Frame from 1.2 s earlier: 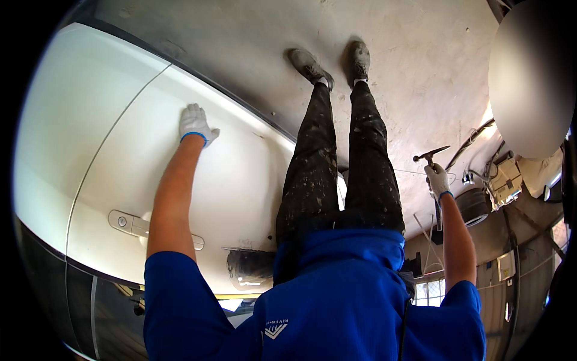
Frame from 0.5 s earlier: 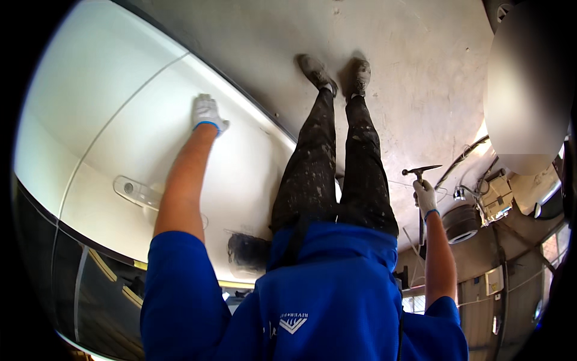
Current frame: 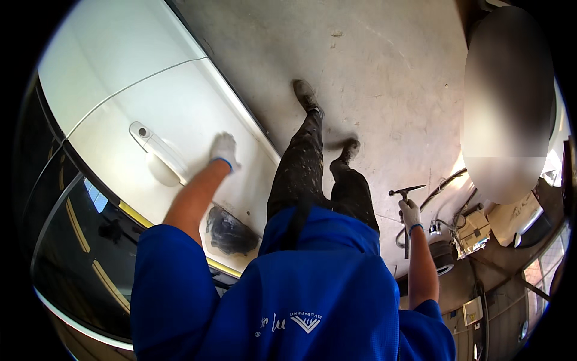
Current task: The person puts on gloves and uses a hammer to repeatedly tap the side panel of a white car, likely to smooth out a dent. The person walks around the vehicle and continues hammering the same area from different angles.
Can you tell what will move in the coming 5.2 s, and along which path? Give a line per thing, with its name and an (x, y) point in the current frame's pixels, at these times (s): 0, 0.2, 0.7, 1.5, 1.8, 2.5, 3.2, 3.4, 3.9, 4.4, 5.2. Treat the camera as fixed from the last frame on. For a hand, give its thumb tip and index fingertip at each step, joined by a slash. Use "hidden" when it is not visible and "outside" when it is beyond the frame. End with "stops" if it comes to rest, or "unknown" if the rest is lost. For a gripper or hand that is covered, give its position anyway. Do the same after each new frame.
body hammer with black handle: (406, 212) (416, 207) (476, 207) (451, 206) (433, 298) (462, 260) (476, 235) (483, 226) (512, 175) (491, 137) hidden
left hand: (240, 166)/(233, 140) (248, 169)/(238, 143) (360, 199)/(348, 196) (356, 249)/(354, 246) (364, 257)/(361, 252) (375, 254)/(376, 251) (365, 253)/(361, 248) (374, 251)/(371, 248) (382, 239)/(376, 234) (356, 161)/(347, 161) outside
right hand: (400, 201)/(400, 204) (409, 197)/(409, 200) (480, 197)/(474, 197) (450, 205)/(450, 208) (426, 311)/(423, 303) (464, 236)/(464, 239) (476, 232)/(476, 233) (464, 228)/(463, 228) (516, 164)/(518, 162) (480, 139)/(482, 147) unknown

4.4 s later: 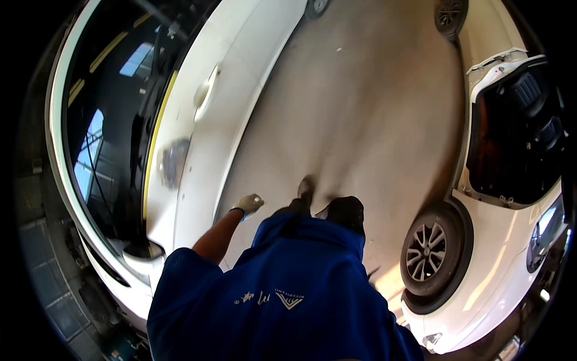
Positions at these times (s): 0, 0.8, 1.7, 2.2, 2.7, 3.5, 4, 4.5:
body hammer with black handle: (372, 273) (461, 47) outside outside outside outside outside outside
left hand: (263, 203)/(259, 202) (319, 75)/(313, 81) outside outside outside outside outside outside
right hand: (362, 269)/(360, 276) (451, 31)/(452, 34) outside outside outside outside outside outside

